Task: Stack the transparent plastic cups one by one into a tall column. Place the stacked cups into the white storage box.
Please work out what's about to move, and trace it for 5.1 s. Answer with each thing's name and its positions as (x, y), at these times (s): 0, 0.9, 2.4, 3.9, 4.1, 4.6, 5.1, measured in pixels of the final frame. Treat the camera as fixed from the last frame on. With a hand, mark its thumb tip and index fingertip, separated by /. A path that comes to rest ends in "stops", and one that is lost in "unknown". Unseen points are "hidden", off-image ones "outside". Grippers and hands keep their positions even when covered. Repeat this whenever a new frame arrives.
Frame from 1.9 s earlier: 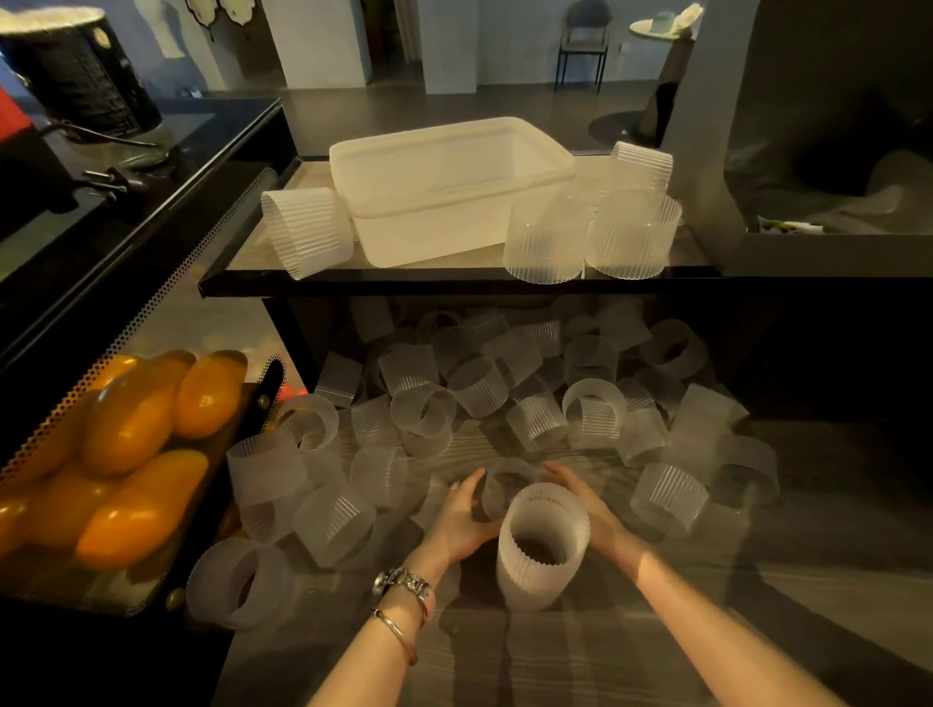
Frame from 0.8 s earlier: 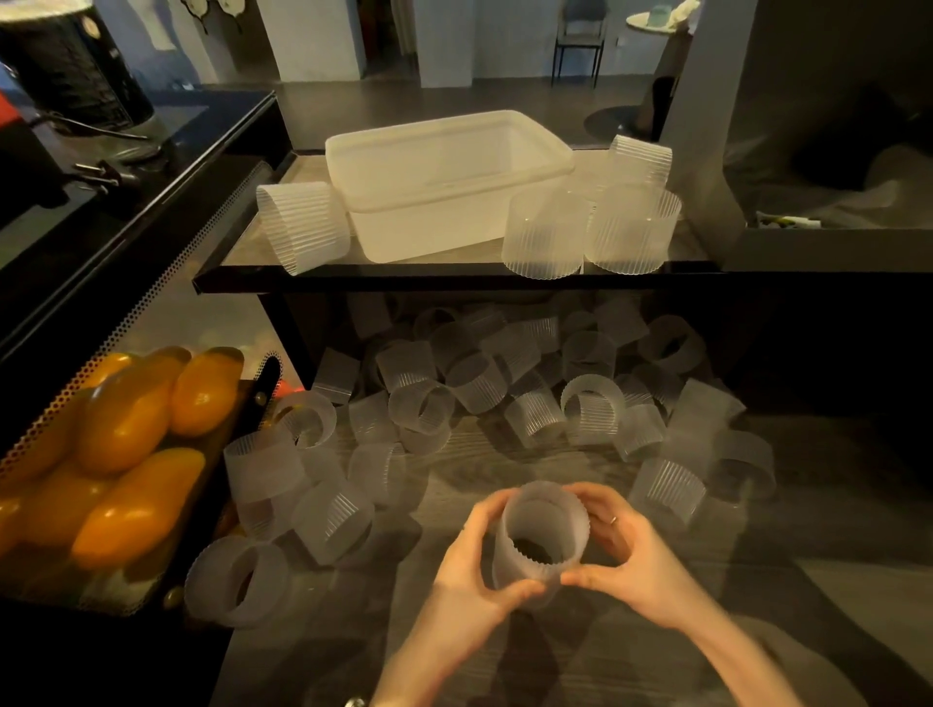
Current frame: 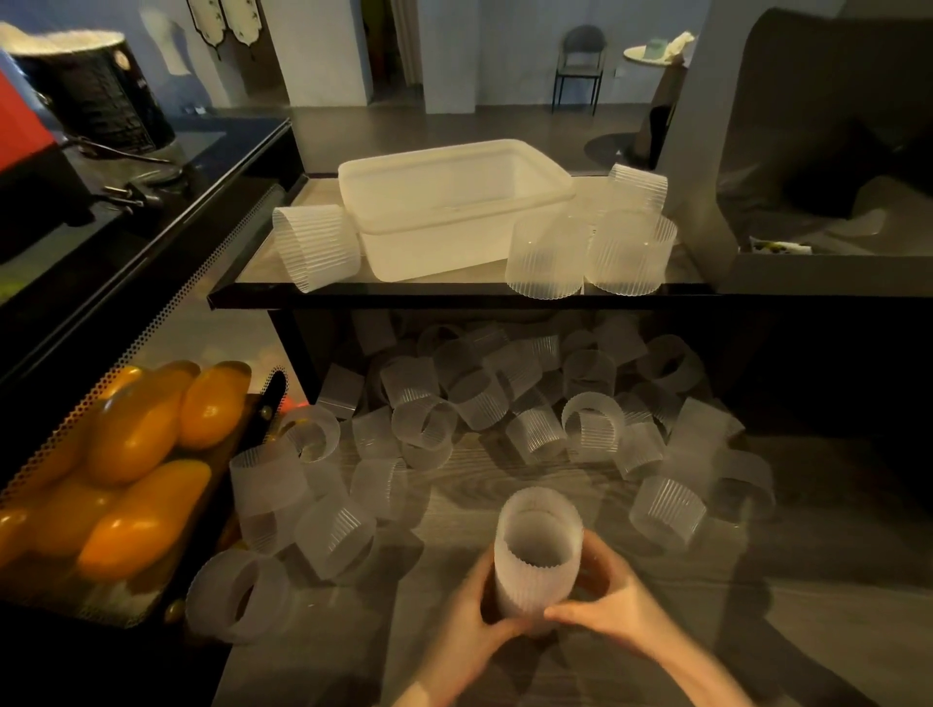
tall stack of translucent ribbed cups: (536, 561) (384, 39) (381, 120) stops
translucent ribbed plastic cup: (547, 255) (547, 255) (554, 253) (523, 547) stops
translucent ribbed plastic cup: (630, 252) (630, 252) (630, 252) (630, 252) (630, 252) (628, 262) (533, 484)
left hand: (548, 634)/(508, 547) (389, 120)/(354, 77) (567, 299)/(515, 244) (571, 372)/(543, 321) (625, 282)/(583, 223) (632, 268)/(608, 223) (518, 509)/(498, 457)
right hand: (548, 629)/(554, 533) (382, 62)/(403, 33) (560, 299)/(591, 247) (640, 332)/(687, 291) (628, 260)/(701, 210) (609, 275)/(672, 217) (519, 532)/(545, 464)

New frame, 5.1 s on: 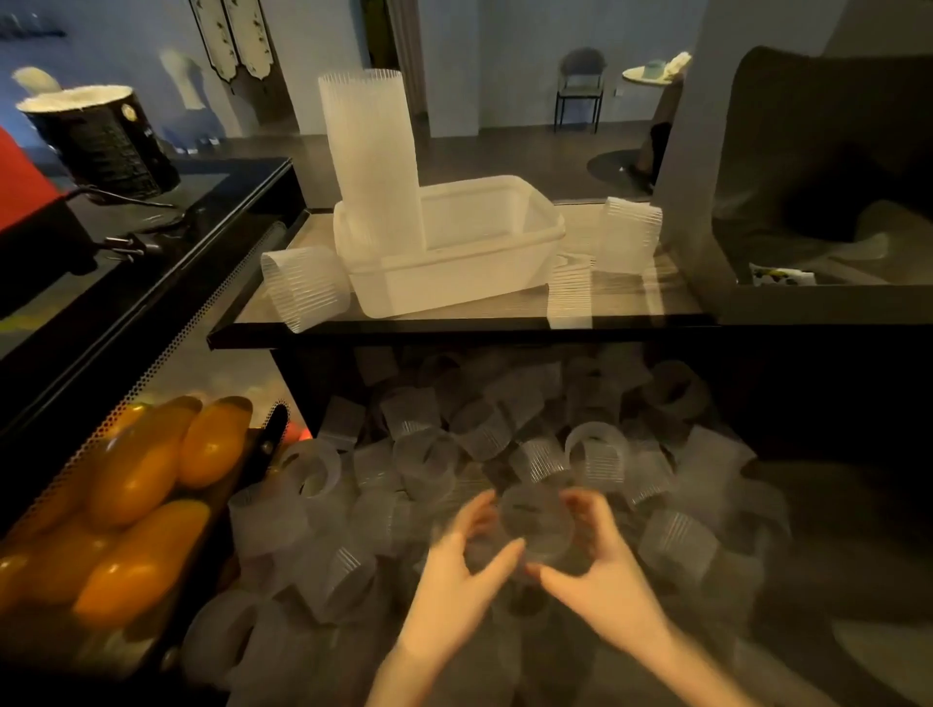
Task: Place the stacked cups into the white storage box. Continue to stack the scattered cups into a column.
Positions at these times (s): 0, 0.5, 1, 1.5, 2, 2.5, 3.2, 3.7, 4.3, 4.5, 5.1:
translucent ribbed plastic cup: (534, 525) (524, 602) (523, 599) (522, 601) (522, 601) (522, 601) (522, 601) hidden hidden hidden hidden
translucent ribbed plastic cup: (628, 235) (628, 235) (628, 235) (628, 235) (630, 232) (600, 241) (519, 505) (520, 590) (521, 600) (513, 609) (513, 609)
left hand: (518, 551)/(498, 495) (523, 606)/(489, 553) (524, 596)/(493, 548) (565, 421)/(559, 381) (644, 291)/(620, 225) (606, 288)/(568, 190) (543, 549)/(497, 458) (535, 634)/(498, 554) (534, 633)/(494, 549) (500, 601)/(465, 507) (277, 260)/(259, 223)
right hand: (520, 576)/(546, 503) (506, 634)/(537, 560) (505, 631)/(534, 554) (591, 385)/(632, 326) (621, 218)/(631, 195) (610, 245)/(607, 203) (522, 548)/(521, 457) (527, 626)/(521, 545) (507, 637)/(514, 545) (475, 561)/(488, 498) (343, 348)/(351, 310)

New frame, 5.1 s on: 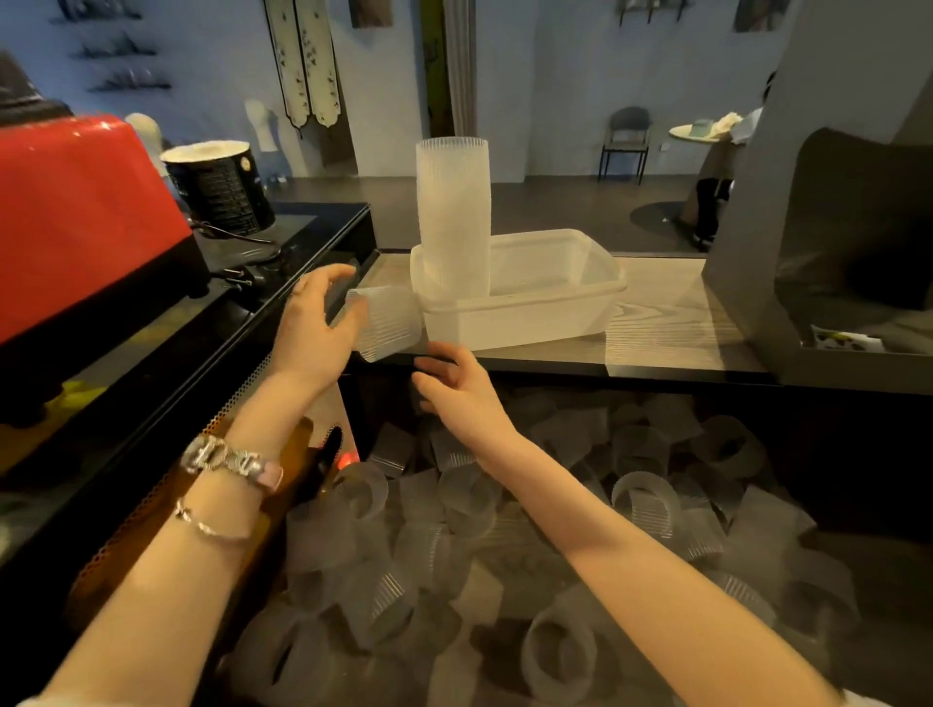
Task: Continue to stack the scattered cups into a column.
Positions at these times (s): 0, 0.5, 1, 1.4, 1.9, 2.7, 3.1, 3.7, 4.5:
translucent ribbed plastic cup: (385, 321) (384, 320) (412, 381) (541, 515) (563, 640) (564, 659) (564, 659) (564, 659) hidden
translucent ribbed plastic cup: (644, 504) (644, 504) (644, 504) (644, 504) (644, 504) (644, 504) (644, 504) (625, 515) (573, 614)
left hand: (365, 297)/(352, 264) (384, 287)/(368, 274) (409, 388)/(379, 318) (546, 566)/(525, 471) (579, 685)/(551, 590) (588, 685)/(546, 581) (616, 541)/(589, 485) (601, 499)/(595, 500) (577, 658)/(554, 578)
right hand: (415, 379)/(422, 345) (391, 360)/(413, 327) (427, 404)/(456, 344) (546, 560)/(560, 484) (576, 687)/(579, 600) (582, 677)/(598, 591) (646, 507)/(682, 476) (641, 499)/(642, 498) (581, 657)/(589, 570)

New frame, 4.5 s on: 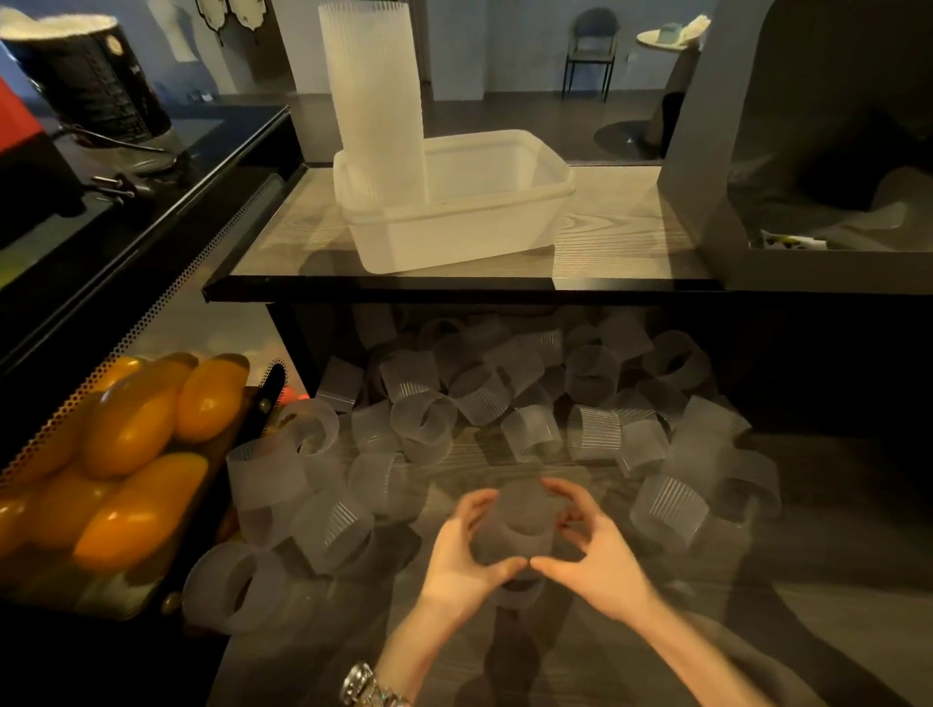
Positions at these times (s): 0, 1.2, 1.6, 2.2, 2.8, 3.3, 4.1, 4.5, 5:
translucent ribbed plastic cup: (520, 525) (507, 569) (507, 569) (507, 569) (507, 569) hidden hidden hidden hidden
translucent ribbed plastic cup: (331, 531) (331, 531) (331, 531) (364, 512) (476, 509) (510, 558) stops
translucent ribbed plastic cup: hidden hidden hidden hidden (348, 537) (348, 537) (348, 537) (347, 540) (366, 530)
left hand: (526, 562)/(504, 494) (471, 591)/(442, 536) (317, 540)/(294, 551) (366, 527)/(330, 501) (478, 548)/(444, 495) (509, 597)/(488, 538) (484, 587)/(451, 527) (371, 571)/(323, 536) (386, 582)/(343, 534)
right hand: (529, 561)/(537, 484) (492, 574)/(509, 501) (393, 509)/(393, 477) (384, 516)/(393, 472) (490, 528)/(502, 475) (525, 595)/(531, 533) (489, 547)/(506, 489) (407, 533)/(406, 488) (387, 554)/(395, 501)

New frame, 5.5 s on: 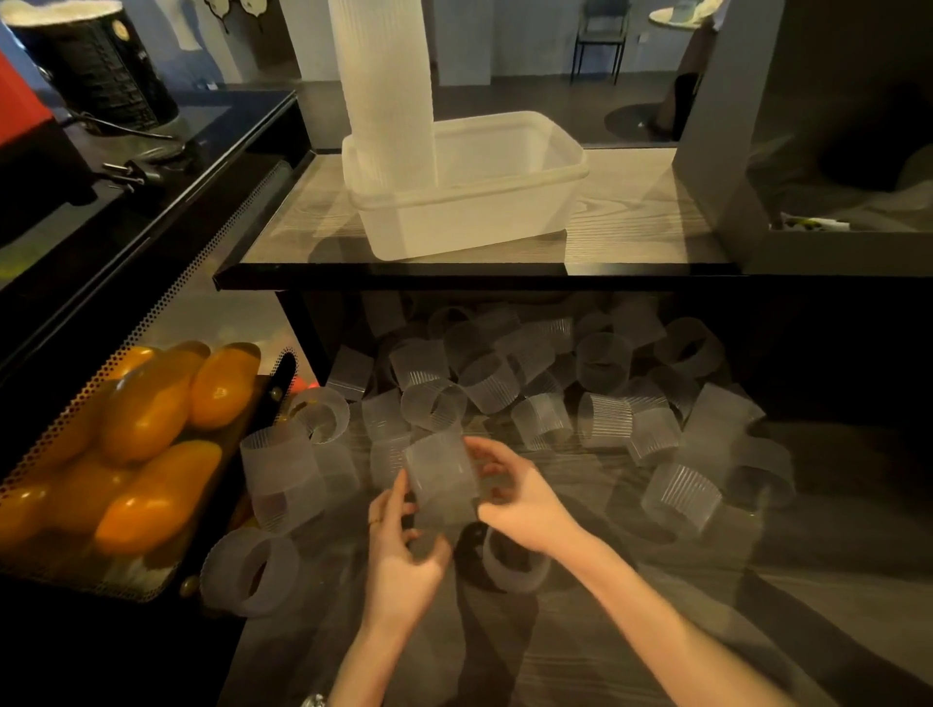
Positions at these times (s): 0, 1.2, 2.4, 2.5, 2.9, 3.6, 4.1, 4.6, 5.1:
translucent ribbed plastic cup: (442, 478) (519, 549) (512, 555) (512, 555) (512, 555) hidden hidden hidden hidden
translucent ribbed plastic cup: (389, 464) (389, 464) (402, 465) (409, 476) (438, 470) (518, 509) (519, 534) (517, 548) (517, 549)
left hand: (444, 536)/(404, 466) (526, 579)/(499, 538) (397, 484)/(387, 481) (400, 486)/(379, 484) (440, 499)/(408, 469) (520, 549)/(494, 491) (525, 565)/(492, 514) (535, 596)/(496, 538) (532, 598)/(494, 538)
right hand: (469, 505)/(458, 439) (531, 583)/(538, 534) (411, 482)/(402, 435) (413, 482)/(408, 457) (432, 492)/(444, 440) (527, 542)/(538, 478) (525, 566)/(538, 501) (525, 593)/(540, 529) (523, 593)/(539, 522)

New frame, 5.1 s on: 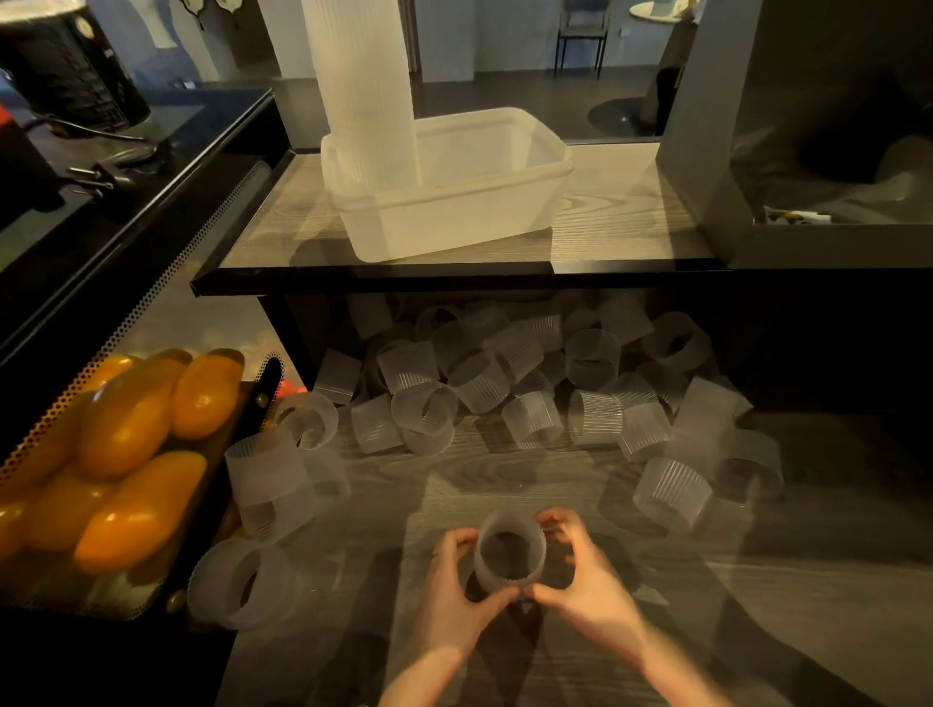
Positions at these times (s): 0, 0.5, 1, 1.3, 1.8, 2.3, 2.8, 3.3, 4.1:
translucent ribbed plastic cup: (424, 407) (424, 407) (425, 413) (437, 423) (467, 443) (513, 517) (507, 550) stops
translucent ribbed plastic cup: hidden hidden hidden hidden hidden (544, 484) (544, 484) (544, 484) (517, 475)
left hand: (525, 599)/(487, 539) (439, 481)/(420, 439) (419, 451)/(402, 401) (430, 456)/(412, 406) (478, 479)/(445, 428) (524, 560)/(492, 488) (523, 596)/(491, 533) (531, 601)/(492, 529) (509, 467)/(498, 443)
right hand: (517, 594)/(531, 522) (469, 449)/(478, 426) (448, 430)/(446, 412) (445, 451)/(461, 411) (477, 474)/(489, 423) (525, 552)/(537, 484) (526, 592)/(532, 529) (531, 592)/(535, 527) (530, 478)/(549, 473)

